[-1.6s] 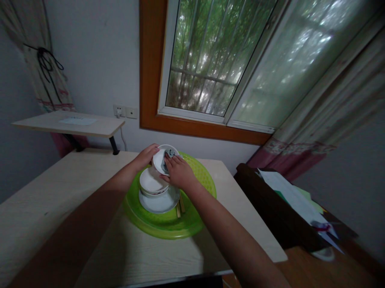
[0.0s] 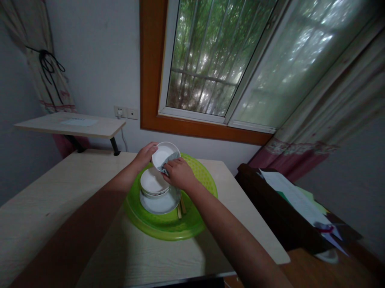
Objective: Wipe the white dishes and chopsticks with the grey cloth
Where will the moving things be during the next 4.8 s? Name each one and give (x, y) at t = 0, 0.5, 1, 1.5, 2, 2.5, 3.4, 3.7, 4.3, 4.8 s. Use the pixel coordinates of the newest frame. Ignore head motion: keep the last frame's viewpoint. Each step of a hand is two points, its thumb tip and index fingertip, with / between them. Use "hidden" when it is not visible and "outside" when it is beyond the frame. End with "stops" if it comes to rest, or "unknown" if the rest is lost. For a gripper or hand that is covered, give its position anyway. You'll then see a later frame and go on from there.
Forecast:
grey cloth: (169, 162) (167, 158) (167, 159) (162, 167) (165, 163) (165, 162) (162, 165) (165, 162) (160, 167) (165, 162)
right hand: (163, 175)/(166, 171) (156, 185)/(157, 161) (162, 172)/(167, 163) (159, 178)/(158, 162) (159, 181)/(163, 166) (162, 174)/(166, 162) (157, 180)/(160, 159) (160, 173)/(168, 159) (155, 185)/(156, 163) (161, 173)/(168, 161)

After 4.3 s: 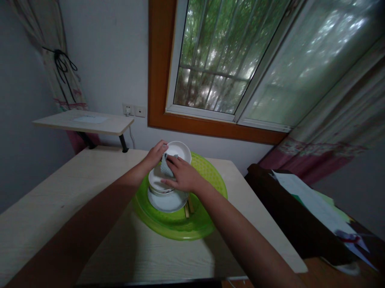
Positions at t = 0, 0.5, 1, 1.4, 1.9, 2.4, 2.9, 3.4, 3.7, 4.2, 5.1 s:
grey cloth: (168, 165) (172, 160) (167, 167) (171, 162) (170, 162) (174, 158) (174, 161) (169, 159) (174, 156) (170, 163) (173, 156)
right hand: (162, 183)/(164, 161) (168, 170)/(175, 158) (164, 183)/(164, 163) (165, 176)/(171, 155) (168, 174)/(172, 166) (167, 175)/(166, 159) (167, 172)/(177, 170) (164, 183)/(165, 166) (168, 175)/(173, 157) (171, 174)/(172, 170) (175, 164)/(175, 160)

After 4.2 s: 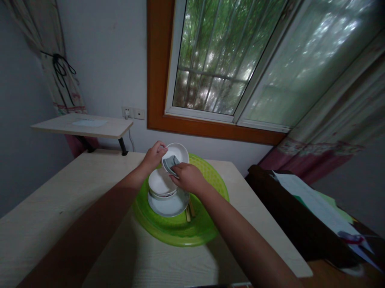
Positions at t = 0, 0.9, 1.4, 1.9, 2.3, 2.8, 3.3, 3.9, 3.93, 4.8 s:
grey cloth: (170, 166) (173, 158) (169, 161) (175, 161) (174, 163) (175, 162) (173, 170) (173, 164) (174, 163) (169, 169)
right hand: (171, 177)/(173, 173) (175, 166)/(175, 163) (168, 179)/(166, 166) (166, 179)/(172, 161) (169, 175)/(175, 167) (169, 176)/(174, 159) (169, 178)/(170, 171) (165, 180)/(170, 161) (166, 180)/(171, 161) (167, 182)/(164, 165)

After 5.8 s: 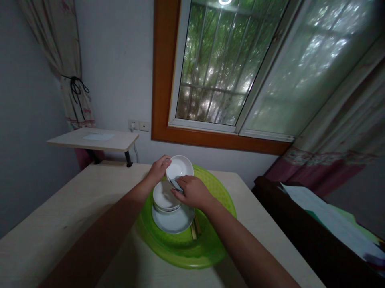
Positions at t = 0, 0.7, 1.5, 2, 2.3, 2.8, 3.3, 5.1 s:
grey cloth: (176, 183) (177, 177) (171, 177) (179, 181) (181, 178) (173, 175) (182, 171) (182, 180)
right hand: (173, 191)/(177, 187) (177, 184)/(175, 177) (168, 190)/(171, 183) (187, 189)/(184, 191) (187, 186)/(183, 185) (167, 190)/(169, 175) (183, 185)/(182, 174) (187, 186)/(187, 186)

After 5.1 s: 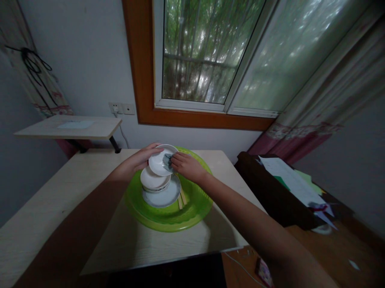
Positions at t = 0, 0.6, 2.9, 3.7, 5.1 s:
grey cloth: (168, 162) (158, 157) (159, 158) (167, 151) (165, 156)
right hand: (173, 167)/(173, 167) (154, 170)/(154, 160) (151, 174)/(154, 162) (164, 169)/(165, 152) (167, 167)/(164, 161)

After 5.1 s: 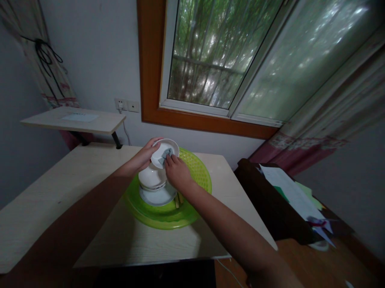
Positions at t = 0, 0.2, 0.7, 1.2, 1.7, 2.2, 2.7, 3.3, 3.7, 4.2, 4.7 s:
small white bowl: (165, 154) (165, 152) (167, 155) (165, 154) (167, 155) (165, 155) (165, 153) (164, 151) (165, 152) (157, 156) (164, 152)
grey cloth: (166, 156) (161, 156) (163, 153) (164, 157) (161, 153) (166, 157) (156, 161) (166, 154) (161, 159) (164, 156) (158, 158)
left hand: (162, 145)/(164, 139) (159, 144)/(161, 138) (160, 146)/(163, 141) (159, 145)/(161, 139) (160, 146)/(162, 141) (159, 145)/(162, 140) (157, 144)/(160, 139) (155, 142)/(157, 137) (156, 143)/(159, 138) (159, 147)/(157, 141) (156, 143)/(159, 139)
right hand: (166, 167)/(164, 161) (156, 173)/(156, 158) (156, 172)/(159, 152) (159, 171)/(162, 161) (156, 174)/(156, 155) (164, 169)/(165, 161) (155, 177)/(153, 160) (167, 165)/(165, 156) (162, 168)/(160, 164) (165, 165)/(163, 164) (159, 176)/(156, 161)

